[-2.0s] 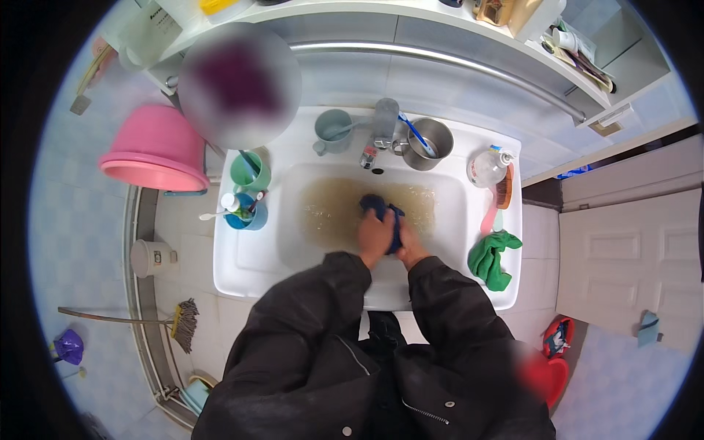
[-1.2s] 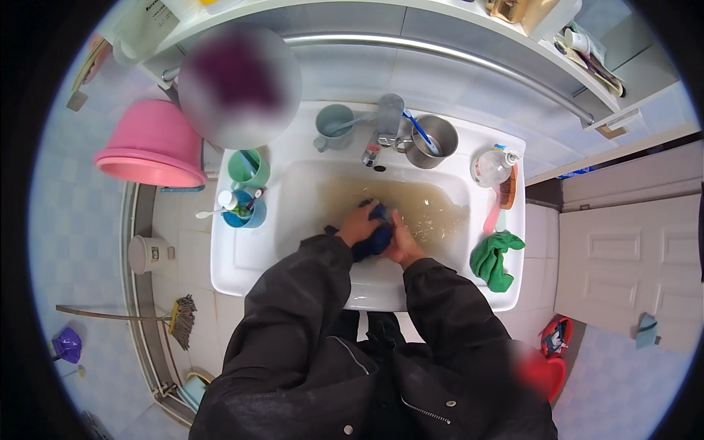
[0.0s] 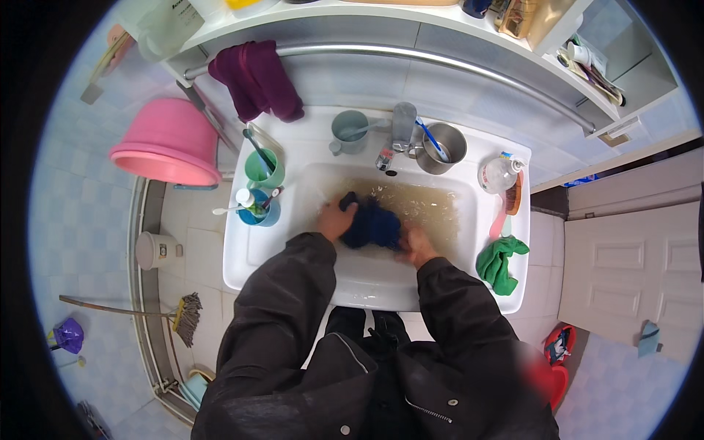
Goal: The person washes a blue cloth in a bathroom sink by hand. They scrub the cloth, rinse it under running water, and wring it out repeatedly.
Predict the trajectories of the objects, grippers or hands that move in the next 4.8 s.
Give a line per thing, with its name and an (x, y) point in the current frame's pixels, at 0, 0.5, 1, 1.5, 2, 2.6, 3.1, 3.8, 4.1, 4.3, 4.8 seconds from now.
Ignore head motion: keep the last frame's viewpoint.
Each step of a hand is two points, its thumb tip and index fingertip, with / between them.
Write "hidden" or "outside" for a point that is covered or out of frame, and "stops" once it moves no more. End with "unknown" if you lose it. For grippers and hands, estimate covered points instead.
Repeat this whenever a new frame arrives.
dark blue cloth: (371, 224) (399, 234) (366, 238) (366, 237) (341, 221) (447, 196) (435, 234) (435, 236) (432, 232) stops
clear pump soap bottle: (499, 174) (499, 174) (499, 174) (499, 174) (499, 174) (499, 174) (499, 174) (475, 162) (477, 169) stops
bunch of brown, pink and pale green combs: (513, 199) (513, 199) (513, 199) (513, 199) (513, 199) (513, 199) (513, 199) (513, 199) (513, 199) (510, 188) (506, 181)
left hand: (357, 207)/(341, 199) (407, 232)/(397, 226) (358, 245)/(346, 235) (356, 244)/(344, 237) (338, 216)/(328, 211) (472, 212)/(472, 197) (426, 265)/(437, 262) (430, 273)/(442, 240) stops
right hand: (404, 215)/(400, 222) (401, 213)/(389, 215) (391, 222)/(390, 213) (390, 220)/(389, 208) (386, 244)/(390, 233) (464, 307)/(468, 298) (504, 218)/(525, 202) (463, 171)/(487, 151) (473, 185)/(490, 156) (503, 195)/(518, 190) (491, 195)/(510, 195)

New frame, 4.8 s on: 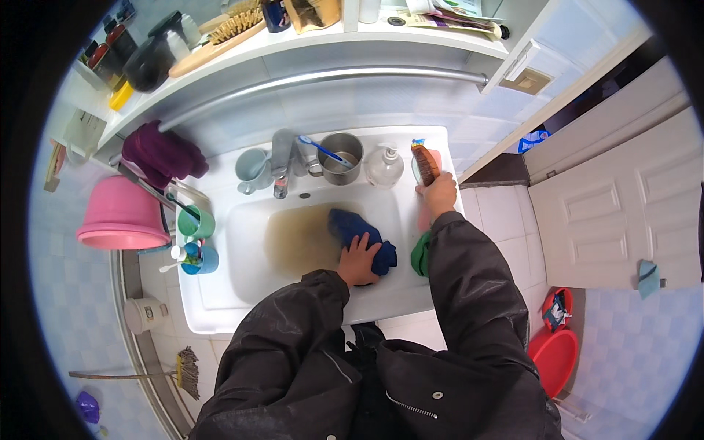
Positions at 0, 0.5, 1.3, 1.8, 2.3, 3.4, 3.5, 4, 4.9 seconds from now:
dark blue cloth: (364, 239) (363, 237) (362, 236) (361, 237) (361, 216) (428, 239) (418, 269) (428, 209) (419, 229)
bunch of brown, pink and pale green combs: (427, 168) (444, 170) (469, 166) (463, 185) (407, 266) (507, 280) (514, 278) (527, 298) (551, 308)
green cloth: (421, 255) (421, 255) (421, 255) (421, 255) (435, 238) (478, 280) (482, 279) (492, 292) (515, 301)
left hand: (374, 280)/(378, 244) (376, 278)/(379, 243) (376, 277)/(379, 242) (372, 271)/(375, 242) (384, 221)/(370, 197) (409, 240)/(424, 236) (393, 265)/(408, 266) (432, 185)/(423, 154) (454, 233)/(468, 226)
right hand: (418, 186)/(439, 180) (440, 189)/(453, 182) (464, 187)/(470, 185) (457, 207)/(465, 198) (420, 276)/(427, 261) (483, 294)/(494, 286) (490, 292)/(501, 283) (500, 308)/(512, 297) (522, 311)/(533, 303)

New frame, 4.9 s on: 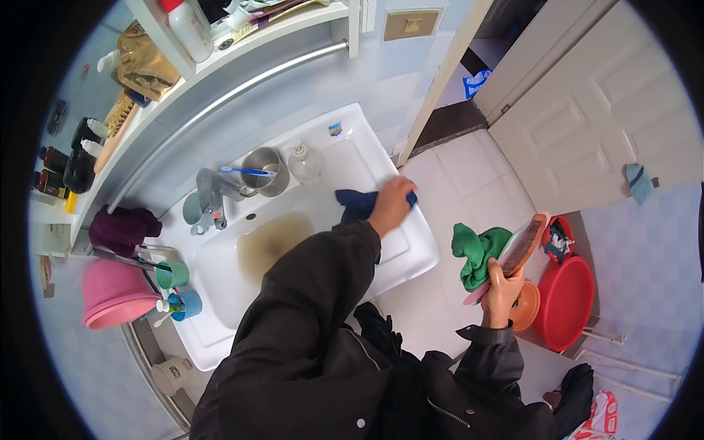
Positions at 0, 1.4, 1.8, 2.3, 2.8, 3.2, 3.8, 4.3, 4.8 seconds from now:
dark blue cloth: (366, 209) (352, 260) (310, 260) (333, 260) (278, 282) stops
bunch of brown, pink and pale green combs: (524, 247) (494, 215) (460, 193) (377, 179) (371, 164) (358, 160) (368, 155) (366, 147) (347, 173)
green cloth: (479, 252) (453, 232) (423, 221) (393, 208) (381, 201) (381, 199) (388, 197) stops
left hand: (403, 201)/(414, 190) (367, 293)/(386, 288) (307, 258)/(318, 241) (340, 288)/(353, 277) (274, 307)/(278, 292) (273, 308)/(276, 296) (275, 310)/(278, 296) stops
right hand: (492, 260)/(504, 248) (468, 234)/(480, 222) (437, 219)/(446, 208) (382, 201)/(394, 190) (373, 180)/(395, 157) (371, 174)/(383, 153) (384, 169)/(397, 163) (380, 161)/(392, 144) (376, 202)/(369, 189)

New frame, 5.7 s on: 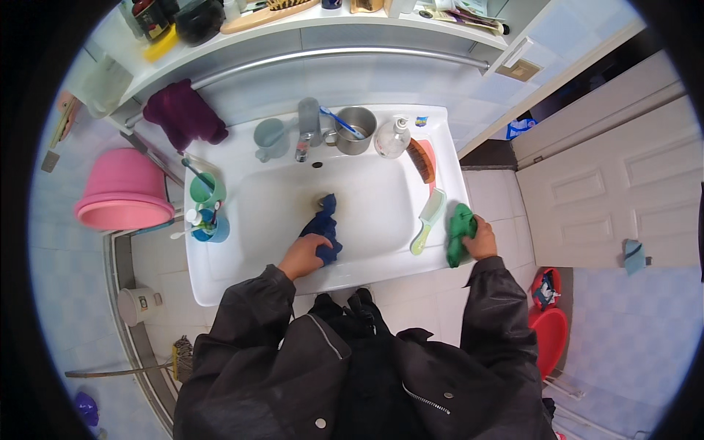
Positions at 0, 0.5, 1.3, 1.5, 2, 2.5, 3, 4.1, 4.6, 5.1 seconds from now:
dark blue cloth: (322, 232) (320, 235) (274, 256) (273, 256) (271, 256) (274, 254) hidden hidden (277, 247) (358, 200)
left hand: (320, 257)/(328, 247) (311, 250)/(318, 234) (266, 280)/(268, 266) (266, 280)/(268, 265) (267, 281)/(268, 267) (279, 276)/(269, 245) (296, 163)/(314, 157) (334, 167)/(343, 170) (283, 287)/(285, 251) (363, 215)/(375, 189)
right hand: (466, 236)/(476, 214) (390, 229)/(394, 215) (324, 106)/(311, 107) (336, 146)/(325, 148) (324, 170)/(310, 175) (353, 176)/(344, 183) (417, 211)/(399, 207) (429, 218)/(420, 211) (425, 225)/(417, 217) (428, 227)/(422, 220)

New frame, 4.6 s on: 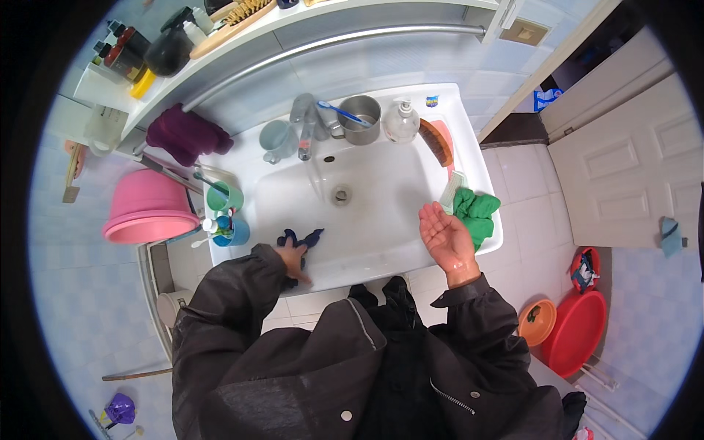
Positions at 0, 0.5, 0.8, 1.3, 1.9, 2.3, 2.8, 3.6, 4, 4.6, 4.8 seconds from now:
dark blue cloth: (298, 244) (375, 190) (360, 188) (337, 186) (391, 211) (358, 230) (271, 254) (301, 214) (301, 232) (313, 200) (356, 217)
left hand: (305, 283)/(307, 247) (382, 205)/(391, 178) (373, 200)/(379, 184) (355, 174)/(341, 160) (422, 253)/(431, 234) (342, 287)/(351, 273) (256, 288)/(239, 264) (282, 220)/(273, 215) (288, 266)/(275, 258) (321, 206)/(305, 189) (357, 223)/(349, 206)
right hand: (442, 213)/(433, 204) (445, 215)/(440, 207) (451, 221)/(446, 214) (446, 219)/(441, 212) (464, 206)/(459, 196) (437, 194)/(433, 186) (410, 189)/(404, 183) (402, 200)/(395, 192) (392, 196)/(385, 188) (398, 205)/(392, 199) (401, 206)/(396, 198)

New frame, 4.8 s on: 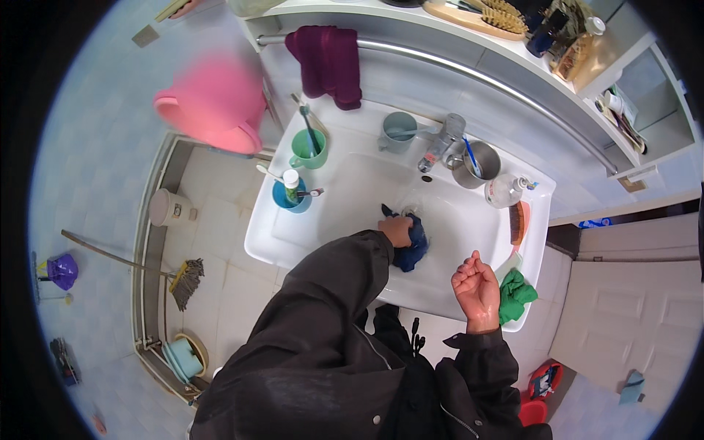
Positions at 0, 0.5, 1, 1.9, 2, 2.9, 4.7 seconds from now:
dark blue cloth: (409, 239) (421, 242) (423, 244) (414, 209) (420, 200) (461, 220) (400, 231)
left hand: (408, 245)/(408, 226) (410, 226)/(416, 217) (421, 238)/(419, 229) (422, 207)/(422, 192) (413, 209)/(416, 190) (464, 226)/(476, 210) (400, 236)/(395, 218)
right hand: (478, 262)/(476, 253) (481, 265)/(481, 256) (476, 261)/(474, 253) (477, 265)/(473, 259) (477, 264)/(474, 258) (497, 285)/(495, 278) (470, 253)/(466, 246)

